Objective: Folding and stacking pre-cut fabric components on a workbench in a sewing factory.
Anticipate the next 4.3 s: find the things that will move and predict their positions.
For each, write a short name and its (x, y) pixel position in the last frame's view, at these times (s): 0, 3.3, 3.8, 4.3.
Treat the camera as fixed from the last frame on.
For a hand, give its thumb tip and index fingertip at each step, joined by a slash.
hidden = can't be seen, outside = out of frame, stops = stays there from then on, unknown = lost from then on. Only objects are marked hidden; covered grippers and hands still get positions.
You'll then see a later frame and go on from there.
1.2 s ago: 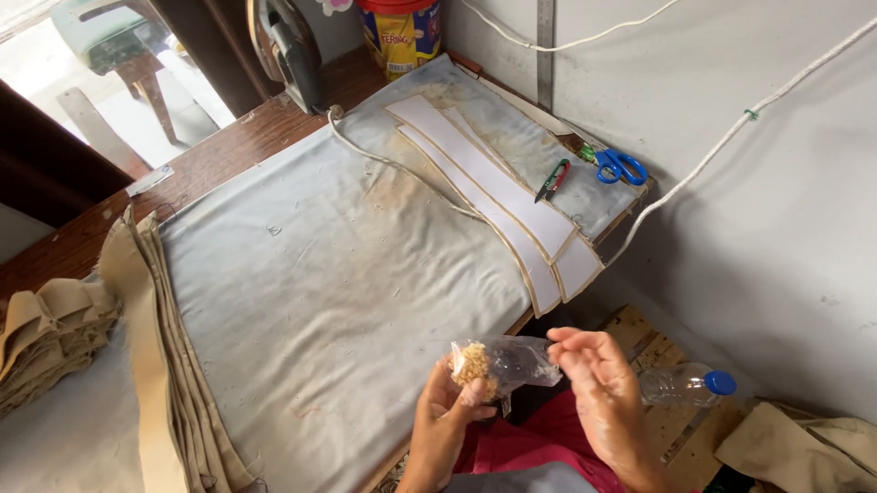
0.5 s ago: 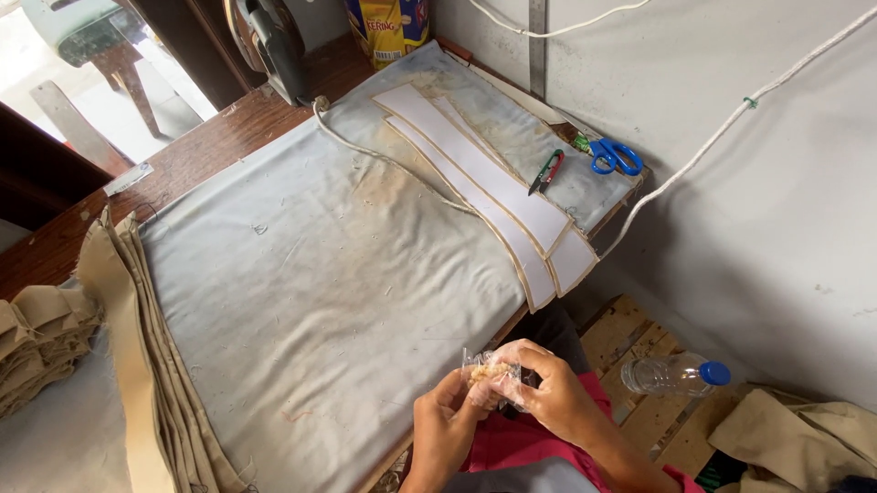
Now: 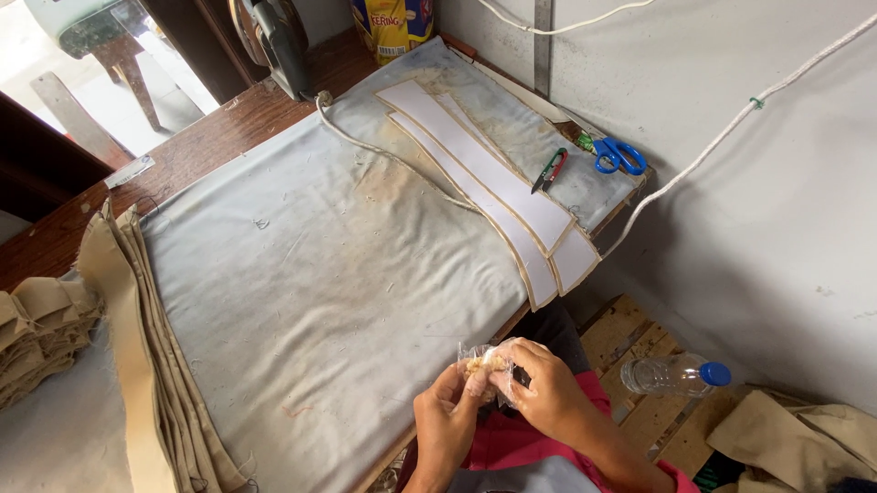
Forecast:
white collar piece with beige edging: (477, 160) (477, 160) (484, 155) (439, 207)
right hand: (493, 373)/(495, 363) (594, 400)/(590, 424) (540, 246)/(551, 219) (488, 308)/(499, 321)

